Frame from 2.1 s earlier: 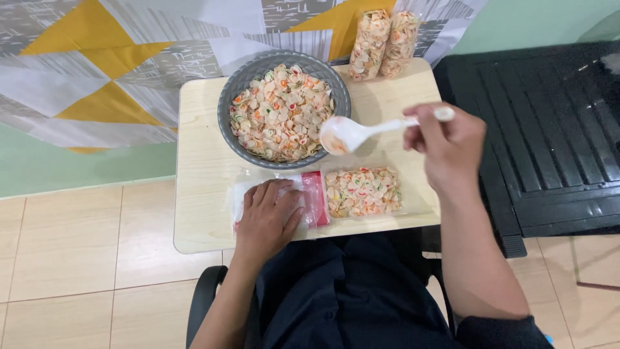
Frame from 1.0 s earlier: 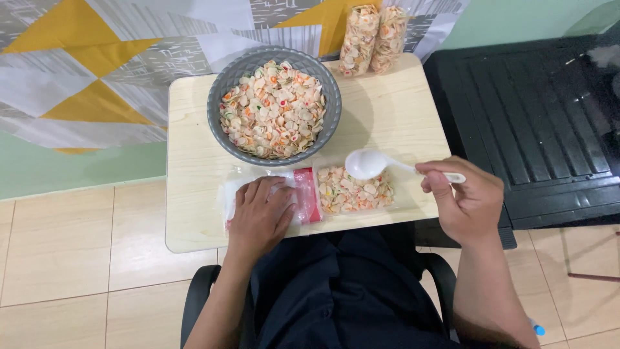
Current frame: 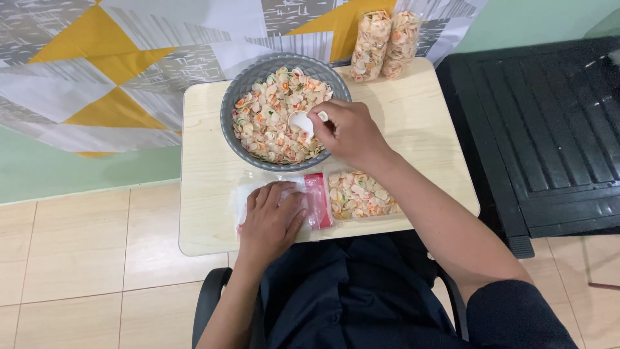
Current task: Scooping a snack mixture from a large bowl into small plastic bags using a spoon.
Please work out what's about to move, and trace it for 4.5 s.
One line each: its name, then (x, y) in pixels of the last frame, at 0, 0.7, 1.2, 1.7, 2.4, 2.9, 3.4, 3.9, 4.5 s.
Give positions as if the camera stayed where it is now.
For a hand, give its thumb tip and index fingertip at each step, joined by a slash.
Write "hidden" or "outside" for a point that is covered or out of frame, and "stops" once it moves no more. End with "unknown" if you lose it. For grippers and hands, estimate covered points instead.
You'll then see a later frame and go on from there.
white plastic spoon: (306, 121) (342, 122) (372, 177) (389, 175) (317, 137) (276, 103) (318, 108) (321, 108) (379, 152)
right hand: (313, 113)/(310, 121) (387, 98)/(373, 104) (411, 177)/(394, 180) (432, 176)/(419, 180) (344, 142)/(333, 138) (297, 112)/(285, 110) (323, 108)/(318, 106) (346, 88)/(337, 93) (432, 129)/(417, 135)

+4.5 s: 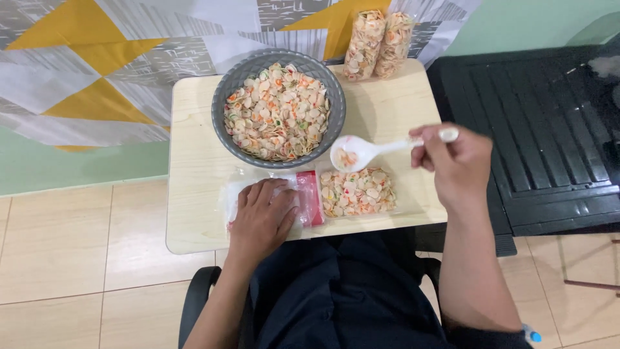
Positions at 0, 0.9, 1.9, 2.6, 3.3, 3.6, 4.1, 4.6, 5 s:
white plastic spoon: (373, 150) (394, 172) (310, 113) (315, 104) (367, 133) (366, 166) (378, 174) (338, 131) (306, 102)
right hand: (426, 129)/(411, 134) (425, 175)/(415, 175) (319, 113)/(315, 111) (331, 90)/(323, 96) (420, 116)/(402, 117) (398, 181)/(385, 176) (410, 189)/(396, 189) (365, 151)/(356, 144) (311, 104)/(305, 100)

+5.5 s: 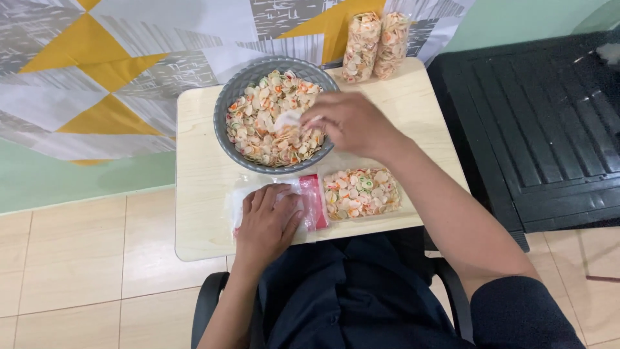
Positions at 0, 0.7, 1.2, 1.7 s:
white plastic spoon: (293, 119) (322, 108) (373, 143) (390, 170)
right hand: (310, 118)/(297, 121) (347, 86)/(338, 95) (425, 126)/(411, 133) (426, 184)/(416, 180)

